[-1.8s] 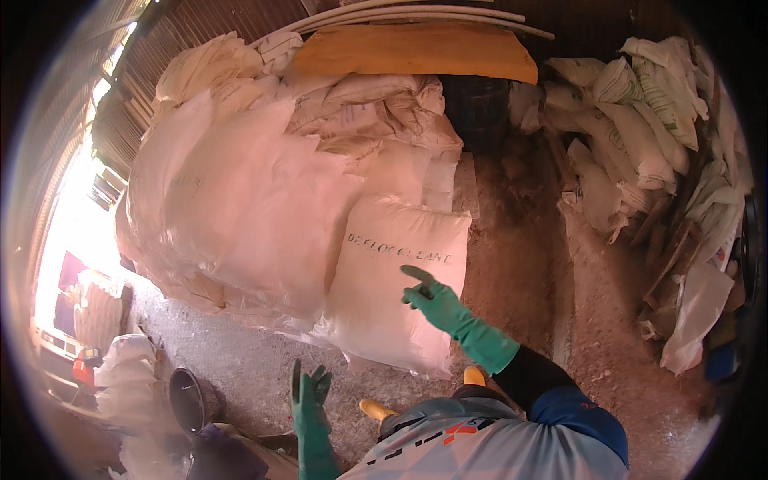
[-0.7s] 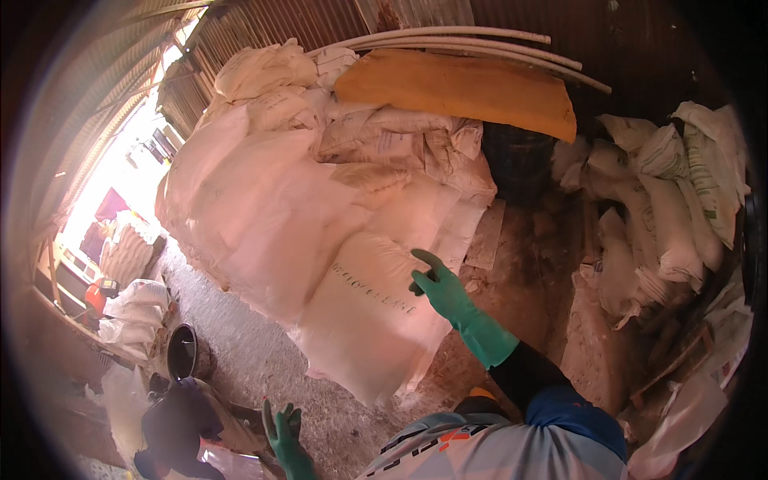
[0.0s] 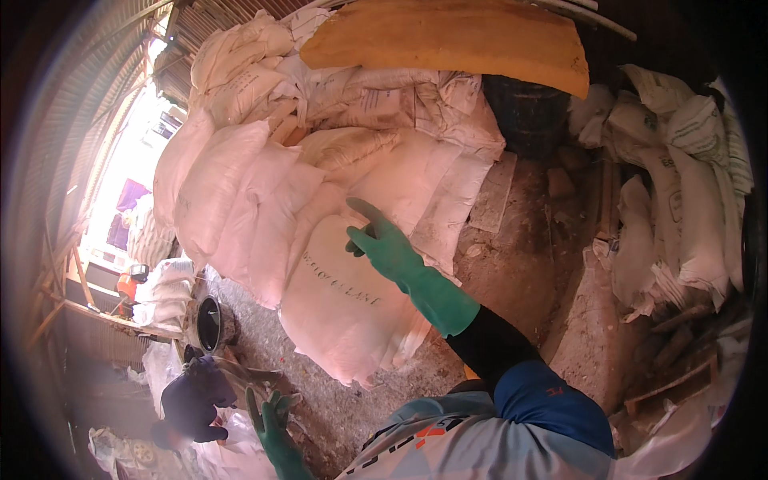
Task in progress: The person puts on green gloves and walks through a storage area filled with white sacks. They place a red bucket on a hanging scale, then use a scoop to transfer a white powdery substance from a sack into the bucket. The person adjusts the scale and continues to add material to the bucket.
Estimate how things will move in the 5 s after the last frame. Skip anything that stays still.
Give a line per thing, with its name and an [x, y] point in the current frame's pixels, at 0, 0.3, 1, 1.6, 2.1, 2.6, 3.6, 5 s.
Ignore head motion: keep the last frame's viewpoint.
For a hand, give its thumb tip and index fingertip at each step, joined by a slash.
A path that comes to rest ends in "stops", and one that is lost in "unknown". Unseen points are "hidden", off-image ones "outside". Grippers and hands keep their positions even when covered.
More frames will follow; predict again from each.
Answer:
left hand: [266, 406]/[251, 391] [270, 404]/[255, 390] [277, 412]/[259, 398] [295, 435]/[279, 422] [300, 420]/[282, 404] [302, 427]/[284, 411] [302, 430]/[284, 414] [307, 428]/[291, 413]
right hand: [352, 234]/[352, 206] [374, 232]/[375, 208] [371, 195]/[379, 169] [448, 291]/[454, 271] [457, 275]/[464, 254] [425, 276]/[426, 245] [400, 231]/[401, 184] [508, 214]/[524, 183]

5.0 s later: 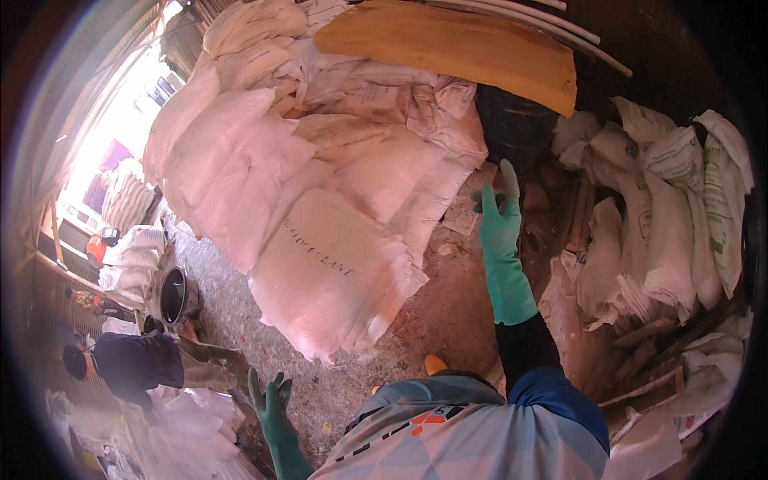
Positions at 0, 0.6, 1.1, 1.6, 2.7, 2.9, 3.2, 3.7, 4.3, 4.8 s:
left hand: [270, 387]/[254, 372] [275, 387]/[258, 371] [274, 396]/[258, 383] [275, 400]/[259, 387] [239, 475]/[239, 475] outside [210, 442]/[210, 443] [158, 348]/[161, 345] [140, 277]/[143, 277] [123, 261]/[124, 269]
right hand: [487, 189]/[504, 165] [464, 196]/[475, 168] [406, 248]/[399, 230] [394, 192]/[389, 172] [245, 333]/[237, 332] [219, 325]/[206, 315] [217, 199]/[222, 177] [160, 197]/[165, 183] [165, 246]/[165, 246] [160, 226]/[161, 228]

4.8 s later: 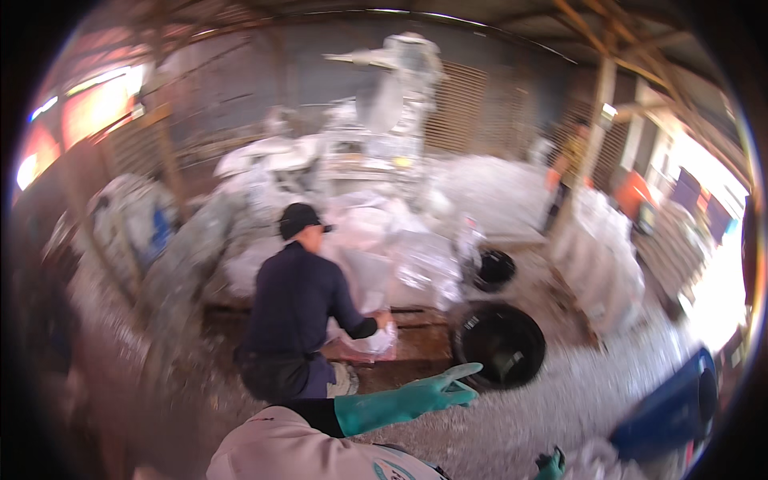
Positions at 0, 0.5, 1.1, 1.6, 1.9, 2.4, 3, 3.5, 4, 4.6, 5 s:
left hand: [467, 395]/[474, 368] [452, 315]/[433, 294] [393, 296]/[348, 271] [536, 306]/[533, 303] [600, 328]/[596, 327] [637, 307]/[634, 309] [673, 304]/[672, 306] [673, 287]/[671, 287] [674, 269]/[673, 269] [672, 260]/[670, 260] [667, 255]/[665, 254]
right hand: [555, 448]/[554, 444] [572, 380]/[568, 378] [568, 394]/[566, 399] [586, 404]/[581, 405] [597, 428]/[593, 430] [631, 423]/[628, 427] [637, 424]/[634, 426] [667, 367]/[665, 368] [672, 369]/[670, 373] [670, 344]/[668, 347] [668, 310]/[666, 312]

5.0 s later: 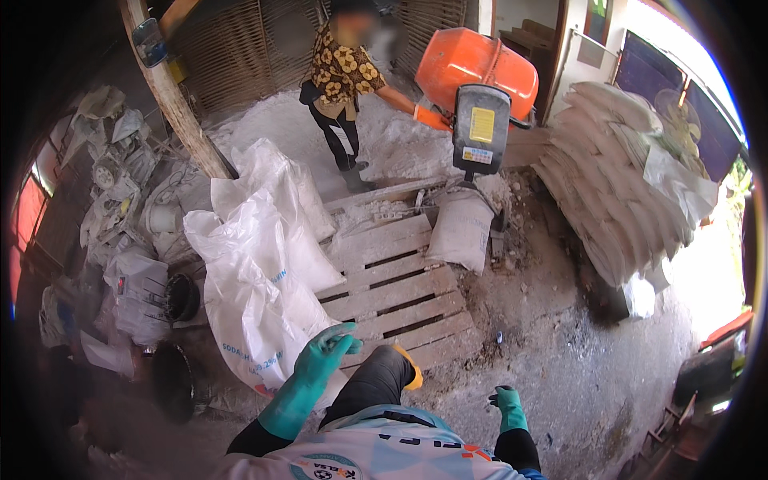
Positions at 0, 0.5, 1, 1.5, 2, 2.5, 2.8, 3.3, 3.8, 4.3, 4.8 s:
white woven sack with open top: [262, 258] [262, 258] [262, 258] [262, 258] [262, 258] [262, 258] [262, 258] [262, 258] [243, 256] [251, 248] [276, 258]
left hand: [348, 341]/[353, 329] [358, 232]/[361, 227] [370, 197]/[363, 195] [380, 202]/[351, 199] [345, 254]/[309, 254] [281, 270]/[253, 263] [267, 257]/[246, 258] [262, 247]/[239, 256] [243, 256]/[230, 266] [232, 236]/[237, 258] [204, 270]/[214, 280]
right hand: [497, 387]/[495, 386] [511, 329]/[510, 333] [522, 274]/[519, 277] [436, 202]/[434, 206] [381, 224]/[366, 216] [378, 219]/[374, 220] [339, 200]/[337, 204] [248, 209]/[235, 202] [257, 231]/[256, 226] [252, 224]/[249, 220] [305, 214]/[313, 204]

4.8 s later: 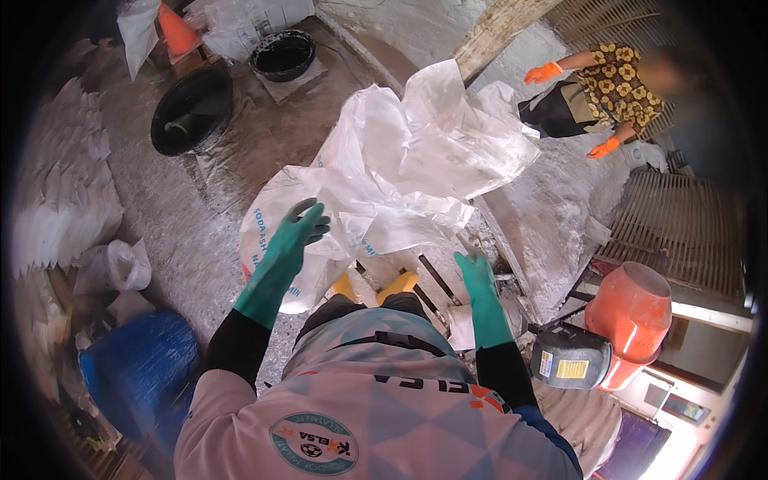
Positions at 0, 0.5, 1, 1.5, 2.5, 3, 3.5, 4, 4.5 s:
left hand: [319, 208]/[318, 204] [298, 229]/[297, 223] [302, 232]/[300, 227] [291, 235]/[289, 229] [271, 241]/[272, 232] [280, 239]/[281, 229] [265, 243]/[268, 235] [270, 242]/[272, 231] [268, 238]/[270, 228]
right hand: [455, 255]/[469, 249] [440, 240]/[443, 245] [446, 251]/[444, 252] [467, 242]/[460, 239] [454, 249]/[452, 268] [440, 241]/[438, 257] [445, 229]/[438, 247] [442, 256]/[443, 267] [609, 287]/[606, 276]

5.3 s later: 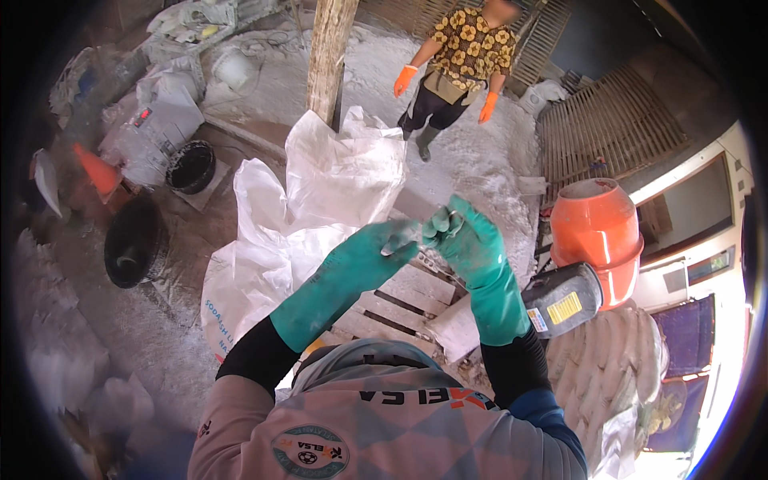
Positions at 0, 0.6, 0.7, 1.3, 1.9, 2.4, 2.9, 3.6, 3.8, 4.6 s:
thin piece of string: [425, 236] [437, 276] [446, 273] [513, 328] [514, 341] [466, 325] hidden hidden hidden hidden
left hand: [416, 258]/[411, 224] [408, 275]/[408, 274] [423, 270]/[420, 270] [519, 322]/[513, 319] [524, 344]/[518, 340] [486, 310]/[478, 307] [397, 295]/[391, 294] [348, 291]/[345, 289] [350, 289]/[348, 288] [410, 289]/[407, 288]
right hand: [468, 203]/[453, 218] [489, 279]/[480, 282] [499, 284]/[492, 284] [514, 337]/[509, 330] [503, 341]/[508, 319] [488, 347]/[483, 345] [501, 401]/[501, 399] [462, 343]/[460, 339] [462, 353]/[460, 347] [471, 409]/[478, 403]

